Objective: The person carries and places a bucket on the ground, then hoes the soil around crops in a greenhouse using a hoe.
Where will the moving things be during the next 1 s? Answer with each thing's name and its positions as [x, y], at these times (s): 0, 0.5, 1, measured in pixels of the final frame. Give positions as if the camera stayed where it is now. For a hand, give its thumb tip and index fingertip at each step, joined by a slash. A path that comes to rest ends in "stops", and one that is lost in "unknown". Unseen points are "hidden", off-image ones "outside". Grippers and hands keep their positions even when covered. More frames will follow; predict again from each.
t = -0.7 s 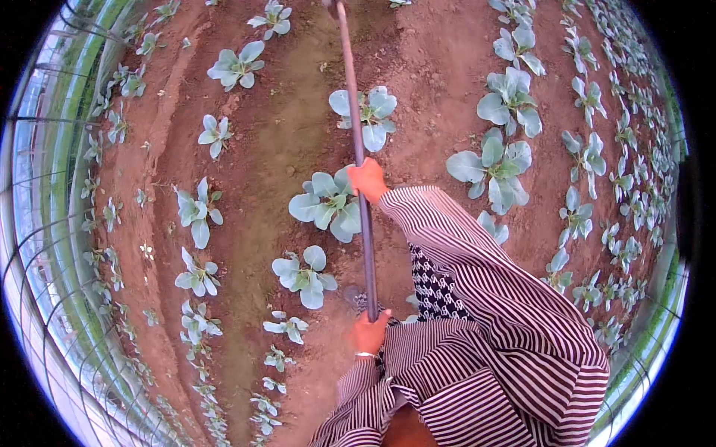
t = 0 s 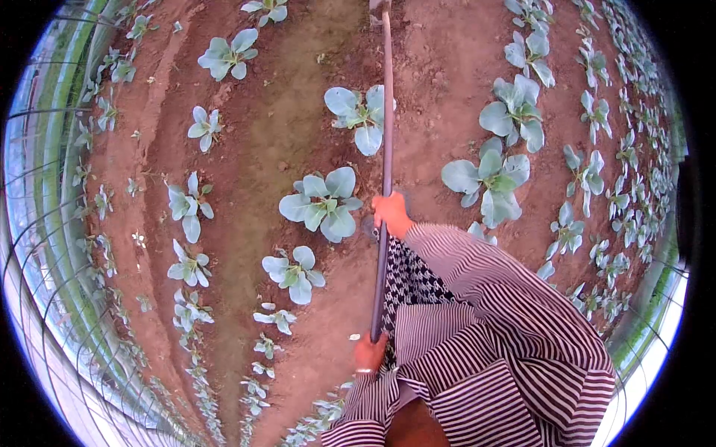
long-handled hoe: [387, 162] [383, 196] [384, 179]
left hand: [386, 333]/[375, 338] [368, 361]/[358, 364] [379, 343]/[366, 344]
right hand: [373, 198]/[377, 203] [365, 242]/[369, 245] [369, 219]/[370, 224]

